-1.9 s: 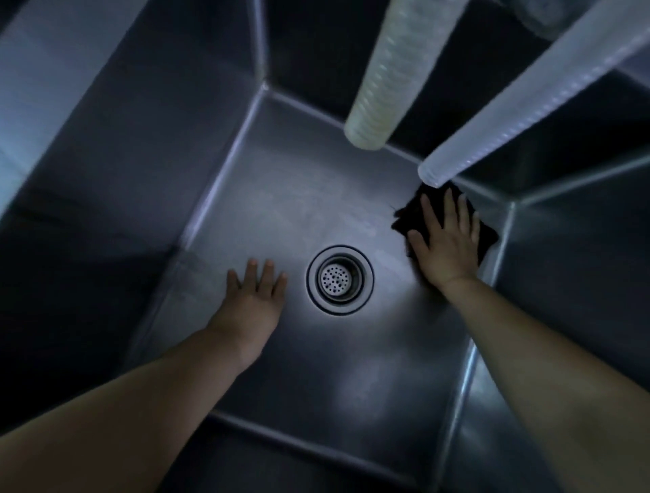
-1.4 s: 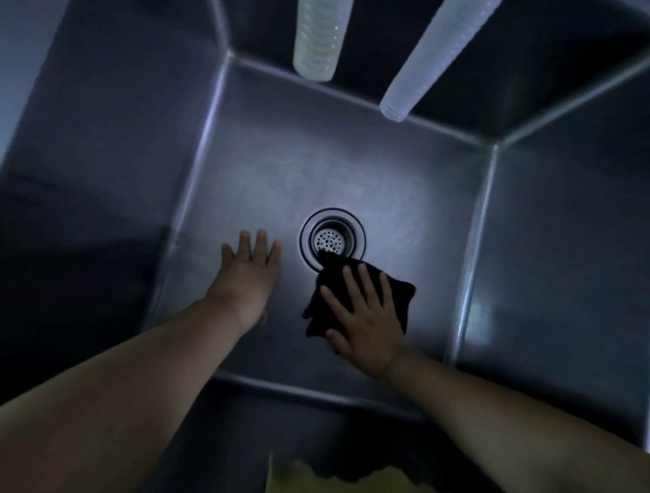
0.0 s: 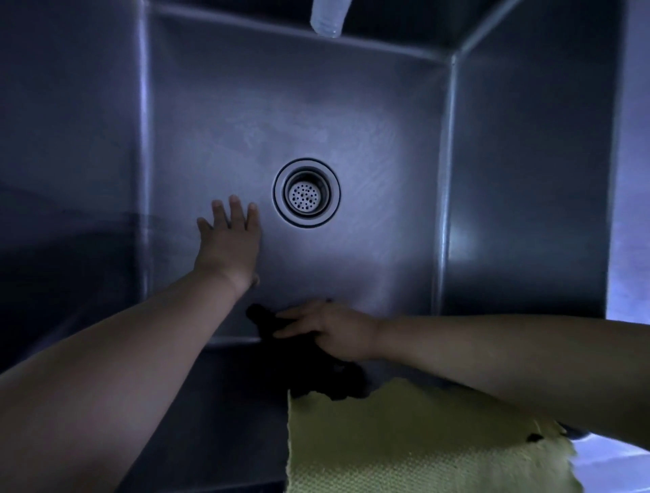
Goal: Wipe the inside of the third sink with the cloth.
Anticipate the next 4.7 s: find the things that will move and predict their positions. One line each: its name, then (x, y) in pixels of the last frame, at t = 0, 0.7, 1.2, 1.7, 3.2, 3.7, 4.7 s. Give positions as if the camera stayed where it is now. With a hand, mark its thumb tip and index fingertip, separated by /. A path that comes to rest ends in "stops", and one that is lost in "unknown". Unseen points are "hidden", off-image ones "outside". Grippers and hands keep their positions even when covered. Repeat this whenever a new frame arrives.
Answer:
black cleaning cloth: (295, 335) (390, 267) (406, 255) (422, 243) (344, 178) (384, 162) (417, 91)
right hand: (305, 332)/(280, 334) (406, 279)/(392, 251) unknown

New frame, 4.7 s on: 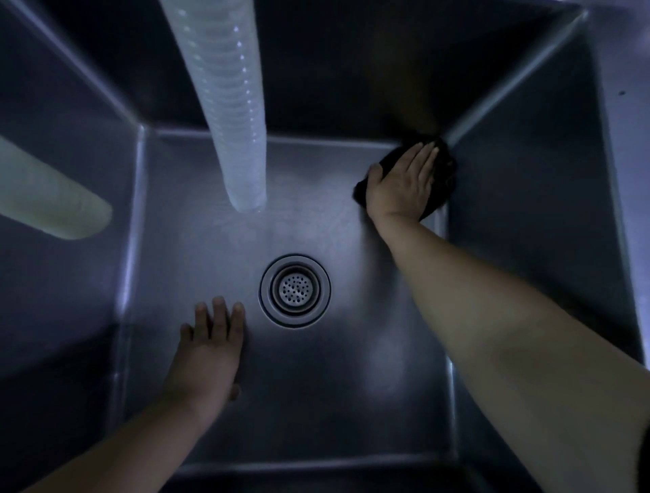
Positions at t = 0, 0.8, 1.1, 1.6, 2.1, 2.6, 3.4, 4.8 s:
black cleaning cloth: (406, 181) (384, 231) (333, 346) (208, 273) (349, 248) (227, 324) (178, 176) (322, 298)
left hand: (238, 383)/(232, 300) (237, 384)/(231, 299) (216, 377)/(212, 301) (132, 435)/(123, 377) (96, 435)/(91, 391) outside/(9, 322) outside (235, 350)/(250, 306)
right hand: (378, 168)/(421, 149) (350, 256)/(364, 215) (310, 391)/(308, 336) (199, 305)/(185, 258) (318, 272)/(336, 229) (202, 359)/(198, 305) (141, 203)/(141, 156) (285, 316)/(297, 286)

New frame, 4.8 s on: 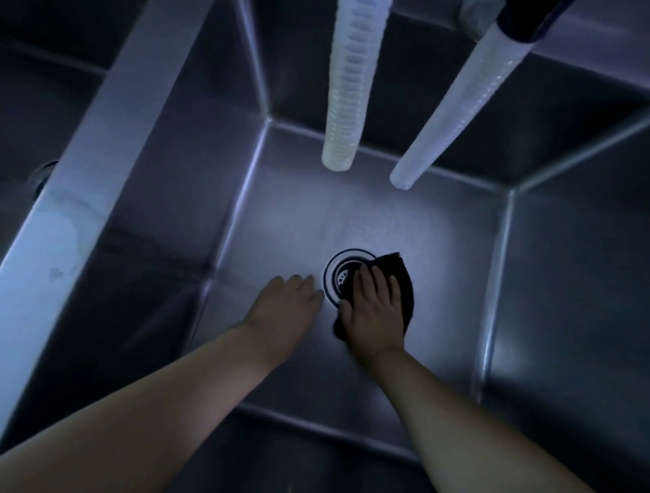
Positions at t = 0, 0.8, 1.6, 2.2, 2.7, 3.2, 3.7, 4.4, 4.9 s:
black cleaning cloth: (379, 293) (371, 287) (371, 288) (376, 290) (417, 294) (345, 217) (356, 350) (428, 206) (474, 246)
left hand: (302, 312)/(321, 280) (315, 307)/(339, 271) (309, 306)/(338, 270) (308, 310)/(338, 269) (305, 310)/(337, 257) (281, 264)/(267, 216) (265, 277)/(260, 237) (314, 318)/(325, 271) (317, 305)/(328, 262)
right hand: (344, 299)/(358, 277) (345, 305)/(350, 294) (339, 295)/(344, 286) (339, 299)/(348, 280) (386, 304)/(407, 271) (318, 241)/(317, 204) (343, 386)/(326, 346) (403, 217)/(408, 183) (443, 250)/(463, 219)

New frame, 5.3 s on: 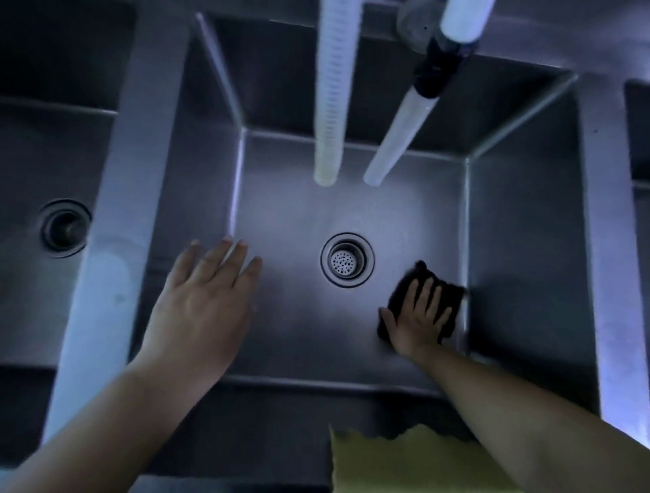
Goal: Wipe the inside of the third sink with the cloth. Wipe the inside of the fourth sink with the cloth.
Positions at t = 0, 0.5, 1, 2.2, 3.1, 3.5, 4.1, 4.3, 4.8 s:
black cleaning cloth: (421, 305) (302, 308) (270, 330) (16, 484) outside outside outside outside outside
left hand: (239, 306)/(246, 265) (148, 295)/(167, 271) (149, 300)/(167, 298) outside outside outside outside outside outside
right hand: (384, 308)/(418, 283) (254, 330)/(274, 287) (276, 345)/(241, 339) outside outside outside outside outside outside

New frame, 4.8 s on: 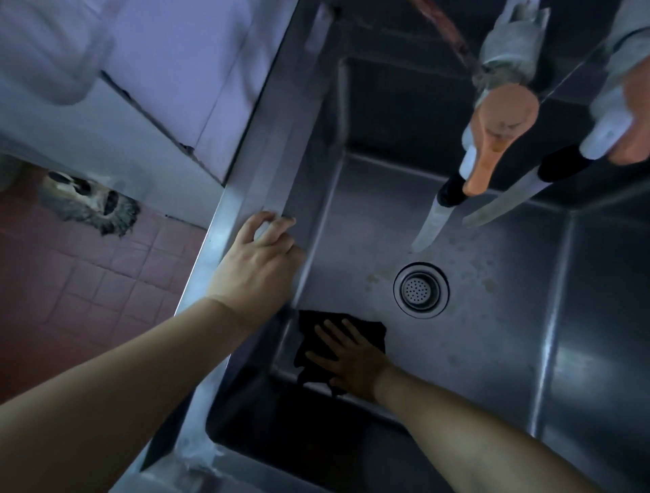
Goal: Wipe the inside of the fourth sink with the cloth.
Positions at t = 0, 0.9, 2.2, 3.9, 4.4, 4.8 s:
black cleaning cloth: (338, 348) (364, 184) (404, 207) (394, 327) (449, 242) (451, 328)
left hand: (276, 265)/(288, 267) (285, 250)/(291, 260) (290, 247)/(293, 260) (342, 303)/(344, 297) (374, 342)/(378, 288) (370, 339)/(375, 289)
right hand: (329, 378)/(307, 350) (340, 201)/(340, 170) (384, 226)/(390, 192) (376, 346)/(367, 309) (422, 248)/(431, 218) (420, 338)/(423, 301)

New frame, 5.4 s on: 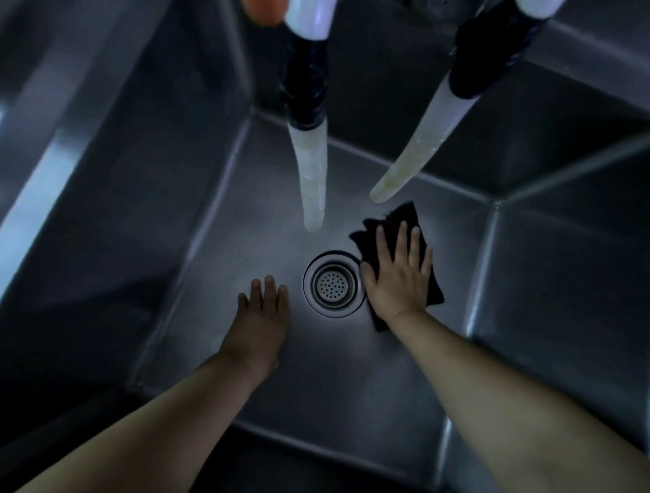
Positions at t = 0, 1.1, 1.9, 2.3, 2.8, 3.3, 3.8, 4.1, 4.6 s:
black cleaning cloth: (398, 262) (426, 218) (384, 344) (461, 233) (442, 322) (393, 394) (284, 358) (388, 403) outside
left hand: (273, 352)/(278, 280) (273, 352)/(277, 278) (273, 353)/(279, 280) (276, 353)/(279, 279) (276, 359)/(280, 282) (272, 362)/(281, 286) (206, 330)/(200, 316) (194, 365)/(188, 359) (169, 411)/(176, 374)
right hand: (365, 263)/(383, 227) (399, 216)/(410, 184) (355, 346)/(369, 303) (432, 224)/(457, 197) (410, 316)/(434, 286) (358, 422)/(366, 369) (274, 388)/(256, 357) (395, 419)/(363, 383) outside/(358, 471)

